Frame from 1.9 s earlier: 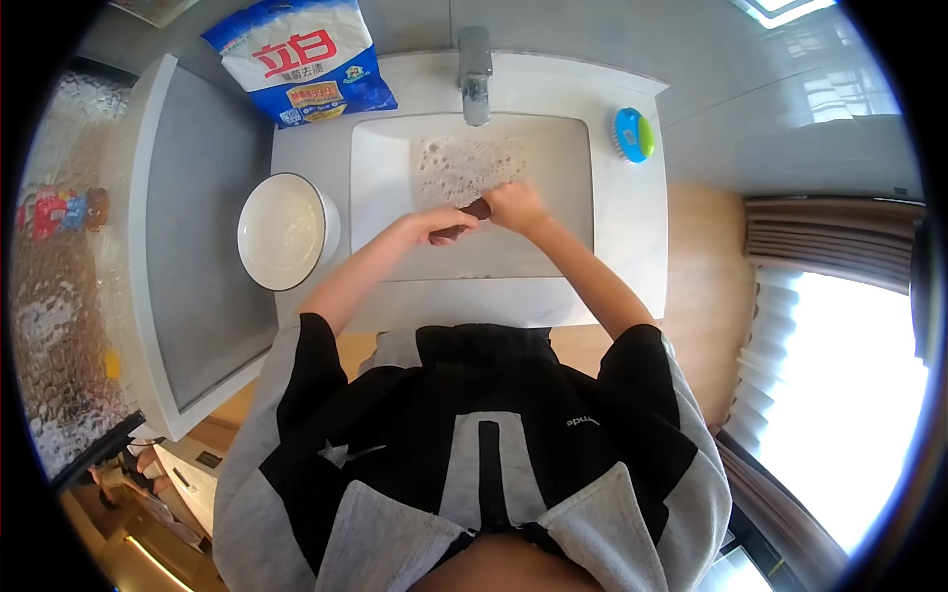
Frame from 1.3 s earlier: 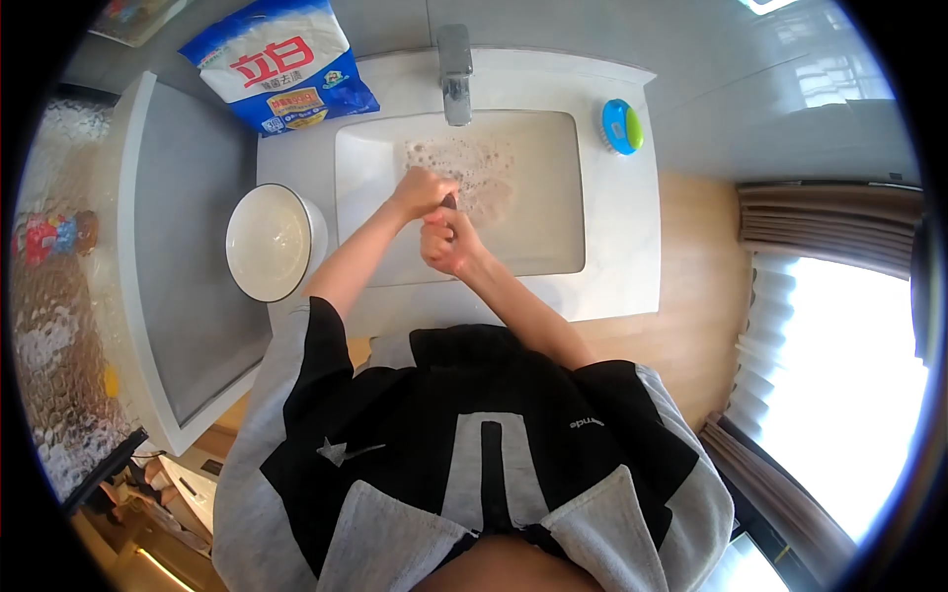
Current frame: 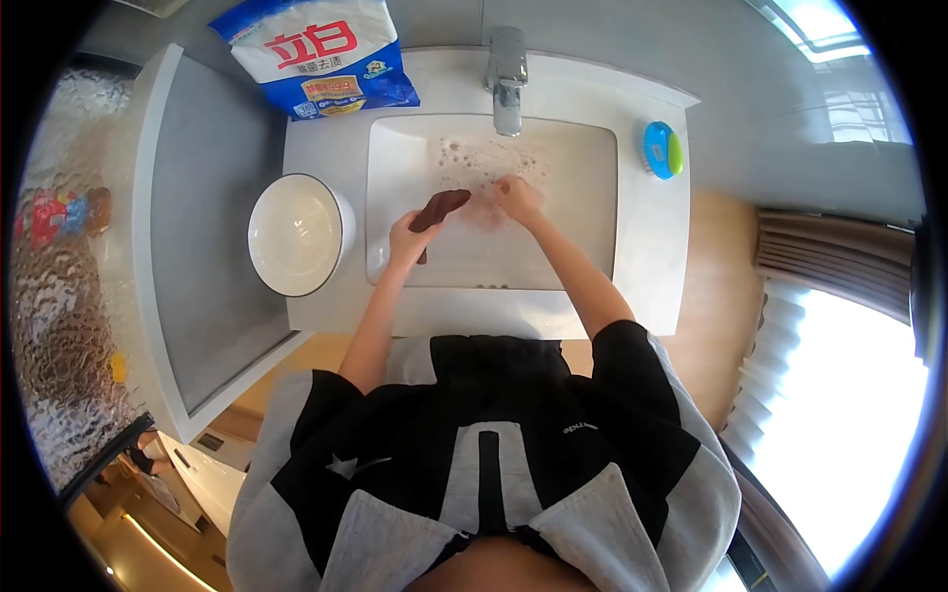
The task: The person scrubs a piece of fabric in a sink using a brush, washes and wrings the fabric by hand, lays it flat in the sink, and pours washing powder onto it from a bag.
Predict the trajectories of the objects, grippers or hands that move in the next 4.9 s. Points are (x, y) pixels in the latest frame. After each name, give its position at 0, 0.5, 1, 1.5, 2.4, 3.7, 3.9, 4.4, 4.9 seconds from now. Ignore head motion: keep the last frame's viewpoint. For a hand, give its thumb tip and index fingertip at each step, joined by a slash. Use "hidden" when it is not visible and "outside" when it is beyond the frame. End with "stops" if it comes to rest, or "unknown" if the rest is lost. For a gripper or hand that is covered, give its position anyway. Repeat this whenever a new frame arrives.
dark brown cloth: (436, 210) (434, 220) (440, 217) (440, 207) (466, 179) (514, 156) (523, 172) (484, 162) (494, 182)
left hand: (439, 227)/(432, 219) (437, 236)/(429, 228) (444, 230)/(436, 225) (446, 221)/(441, 220) (471, 189)/(468, 191) (506, 163)/(498, 166) (517, 153)/(513, 156) (479, 163)/(489, 170) (480, 169)/(478, 161)
right hand: (494, 189)/(498, 184) (498, 185)/(496, 182) (495, 183)/(495, 183) (491, 179)/(494, 175) (556, 105)/(542, 93) (499, 143)/(512, 150) (522, 147)/(527, 159) (493, 136)/(499, 139) (508, 171)/(496, 140)

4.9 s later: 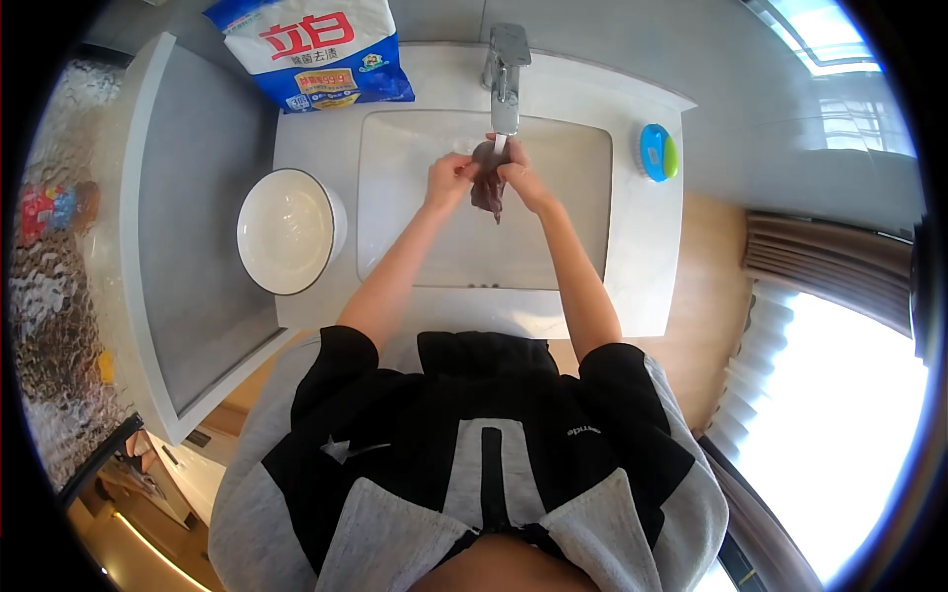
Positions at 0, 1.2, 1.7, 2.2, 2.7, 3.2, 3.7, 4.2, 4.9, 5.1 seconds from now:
dark brown cloth: (487, 181) (469, 186) (487, 174) (510, 179) (492, 180) (485, 215) (492, 181) (478, 166) (475, 184) (481, 177)
left hand: (474, 167)/(472, 158) (478, 195)/(461, 179) (478, 180)/(476, 165) (496, 177)/(500, 167) (454, 151)/(463, 154) (492, 199)/(496, 209) (463, 155)/(464, 161) (416, 126)/(421, 128) (483, 175)/(486, 161) (468, 181)/(458, 166)
right hand: (503, 170)/(491, 138) (488, 177)/(490, 173) (494, 182)/(502, 167) (518, 181)/(529, 160) (526, 180)/(524, 173) (496, 191)/(507, 176) (539, 182)/(533, 164) (552, 166)/(544, 151) (489, 174)/(488, 160) (508, 162)/(513, 161)

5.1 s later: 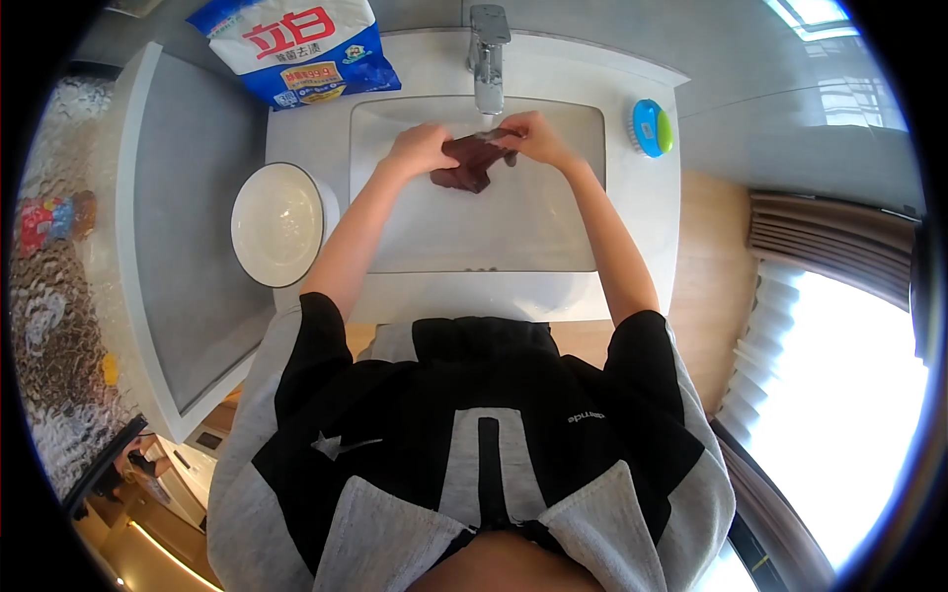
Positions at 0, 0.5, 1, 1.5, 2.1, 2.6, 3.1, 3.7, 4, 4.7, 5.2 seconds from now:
dark brown cloth: (471, 160) (511, 146) (521, 147) (531, 142) (484, 191) (475, 168) (464, 150) (471, 176) (471, 197) stops
left hand: (457, 164)/(447, 150) (482, 131)/(487, 137) (492, 133)/(486, 133) (500, 113)/(497, 121) (444, 181)/(432, 175) (461, 148)/(453, 148) (468, 161)/(457, 151) (463, 168)/(457, 167) (459, 193)/(453, 194) (460, 188)/(452, 190) (457, 185)/(451, 189)
right hand: (497, 142)/(502, 142) (556, 132)/(559, 126) (581, 142)/(583, 139) (593, 135)/(595, 134) (556, 161)/(565, 161) (498, 146)/(507, 145) (473, 156)/(480, 149) (483, 176)/(488, 156) (474, 187)/(483, 174) (469, 186)/(476, 156) (475, 186)/(478, 170)

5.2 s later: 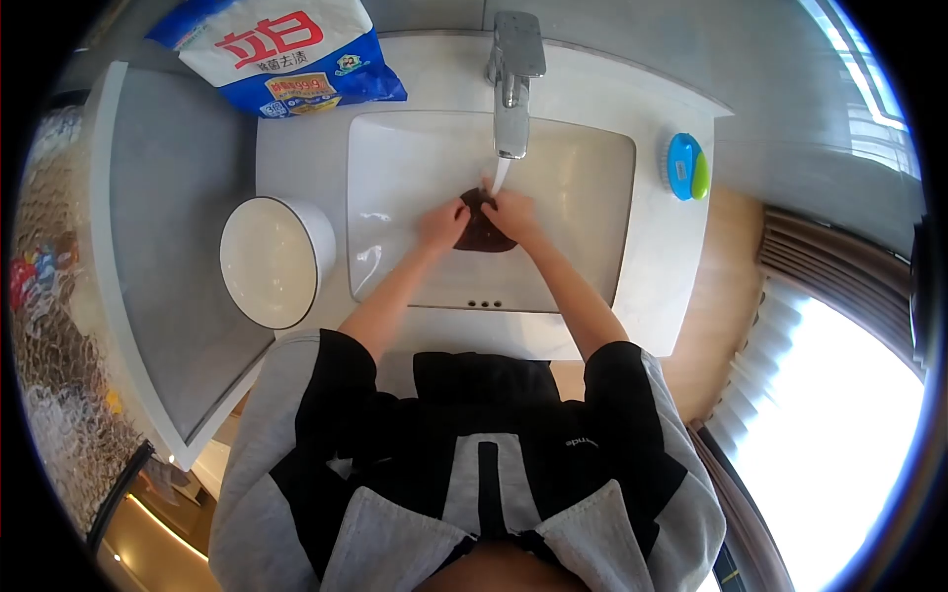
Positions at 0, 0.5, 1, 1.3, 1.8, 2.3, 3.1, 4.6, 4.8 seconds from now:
dark brown cloth: (480, 223) (488, 200) (486, 200) (488, 202) (502, 206) (496, 212) (487, 179) (492, 220) (497, 217)
left hand: (466, 208)/(459, 210) (478, 170)/(474, 157) (478, 153)/(470, 143) (479, 161)/(466, 148) (471, 177)/(484, 191) (492, 172)/(506, 182) (470, 185)/(462, 163) (499, 192)/(508, 207) (511, 189)/(520, 202)
right hand: (485, 209)/(490, 189) (521, 156)/(534, 147) (505, 160)/(511, 144) (507, 175)/(517, 161) (528, 182)/(522, 190) (510, 160)/(512, 165) (503, 180)/(519, 151) (504, 163)/(506, 176) (524, 175)/(547, 156)

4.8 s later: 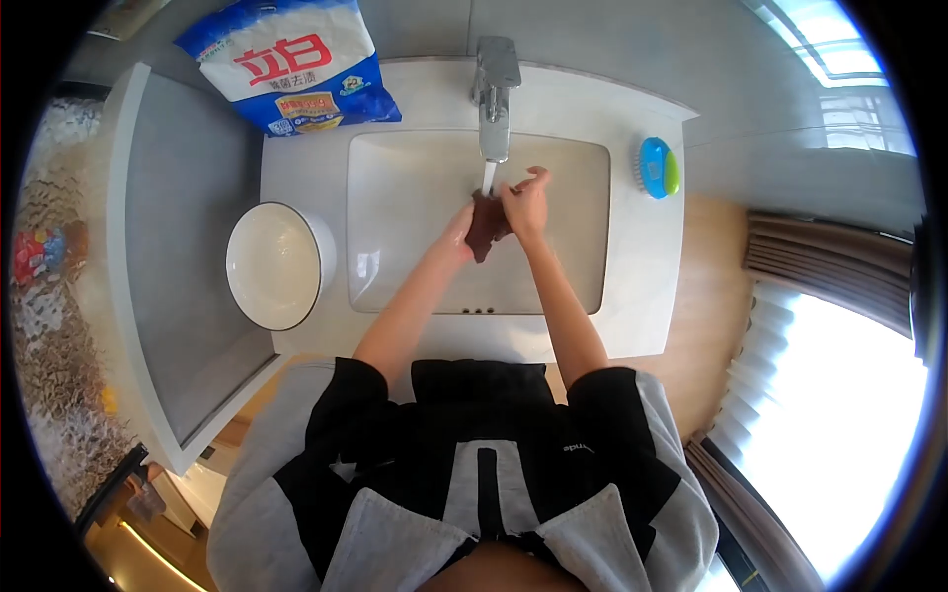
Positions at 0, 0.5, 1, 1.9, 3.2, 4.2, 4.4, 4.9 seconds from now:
dark brown cloth: (486, 223) (507, 225) (490, 240) (474, 219) (482, 250) (484, 196) (481, 209) (479, 196)
left hand: (498, 196)/(507, 207) (493, 198)/(514, 207) (452, 204)/(468, 213) (474, 214)/(485, 210) (458, 240)/(436, 237) (422, 226)/(427, 216) (426, 262)/(431, 255) (431, 197)/(431, 181)
right hand: (509, 185)/(529, 167) (521, 153)/(515, 83) (508, 220)/(508, 218) (466, 213)/(468, 217) (545, 255)/(546, 246) (542, 229)/(540, 220) (521, 263)/(519, 254) (528, 194)/(527, 184)

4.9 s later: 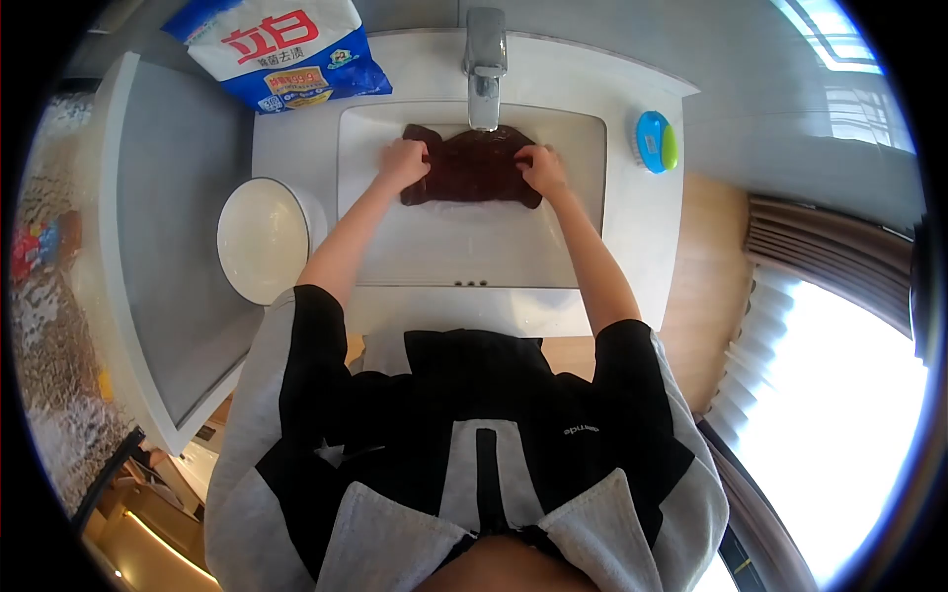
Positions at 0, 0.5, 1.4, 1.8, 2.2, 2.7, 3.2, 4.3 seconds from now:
dark brown cloth: (472, 167) (468, 157) (463, 198) (469, 214) (466, 214) (450, 241) (472, 204) (459, 208)
left hand: (423, 169)/(423, 153) (456, 166)/(455, 140) (449, 231)/(443, 192) (448, 217)/(438, 210) (477, 207)/(487, 207) (478, 231)/(468, 239) (458, 202)/(455, 200) (457, 230)/(450, 214)
right hand: (522, 166)/(521, 155) (477, 162)/(484, 138) (470, 231)/(481, 188) (486, 211)/(489, 210) (480, 186)/(470, 191) (475, 209)/(455, 188) (476, 213)/(479, 214) (494, 227)/(493, 198)

